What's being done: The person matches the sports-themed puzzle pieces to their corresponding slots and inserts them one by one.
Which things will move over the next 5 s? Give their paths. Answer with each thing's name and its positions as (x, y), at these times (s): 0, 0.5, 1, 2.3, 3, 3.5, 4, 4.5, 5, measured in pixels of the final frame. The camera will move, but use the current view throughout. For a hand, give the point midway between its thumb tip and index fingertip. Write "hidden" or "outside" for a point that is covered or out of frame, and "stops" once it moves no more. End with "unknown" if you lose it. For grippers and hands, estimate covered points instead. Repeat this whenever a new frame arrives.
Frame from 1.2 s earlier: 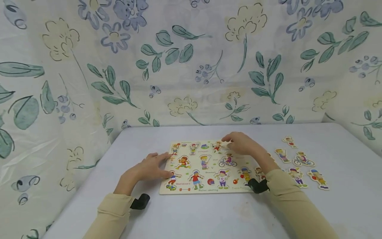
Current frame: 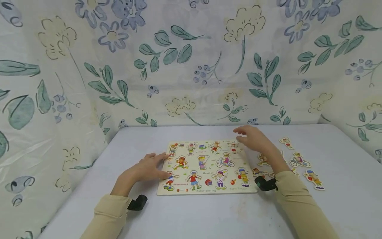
right hand: (225, 134) (238, 129) (251, 126) (273, 137) (277, 142) (278, 141) (279, 141) (278, 140) (275, 138)

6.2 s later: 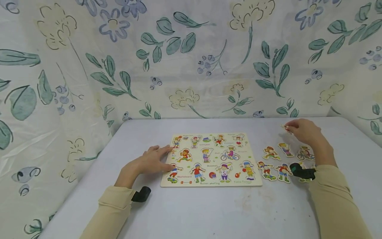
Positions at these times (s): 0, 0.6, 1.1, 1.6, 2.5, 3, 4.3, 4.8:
puzzle piece of child in red shorts: (288, 129) (284, 126) (277, 127) (271, 127) (265, 127) (260, 128) (250, 131) (243, 132)
right hand: (275, 128) (272, 125) (265, 126) (260, 125) (253, 126) (249, 127) (239, 129) (231, 131)

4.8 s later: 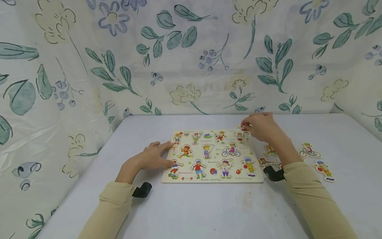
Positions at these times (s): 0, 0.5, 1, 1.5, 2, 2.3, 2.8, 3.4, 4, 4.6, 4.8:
puzzle piece of child in red shorts: (244, 129) (239, 131) (234, 133) (230, 134) (226, 134) (222, 135) (210, 138) (194, 138) (186, 141) (185, 146) (184, 148)
right hand: (233, 127) (227, 129) (222, 131) (219, 132) (215, 133) (211, 134) (199, 137) (184, 137) (177, 140) (176, 145) (175, 147)

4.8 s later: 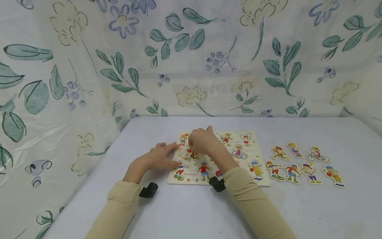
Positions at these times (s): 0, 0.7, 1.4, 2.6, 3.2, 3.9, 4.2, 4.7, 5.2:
puzzle piece of child in red shorts: (190, 149) (189, 152) (199, 140) (246, 131) (247, 140) stops
right hand: (181, 148) (180, 151) (190, 140) (236, 129) (236, 137) (235, 138) (235, 137) (253, 134) (262, 147)

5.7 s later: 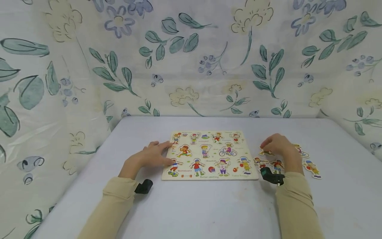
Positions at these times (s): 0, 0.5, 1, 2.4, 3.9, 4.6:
puzzle piece of runner in orange: (266, 150) (260, 145) (249, 141) (218, 141) (185, 149) (183, 153)
right hand: (251, 149) (247, 141) (236, 137) (205, 138) (175, 145) (172, 150)

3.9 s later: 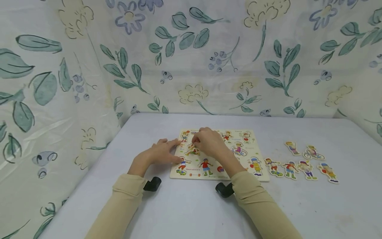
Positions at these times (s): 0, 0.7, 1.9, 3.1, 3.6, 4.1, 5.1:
right hand: (184, 144) (181, 149) (180, 150) (187, 141) (217, 141) (246, 140) (278, 144)

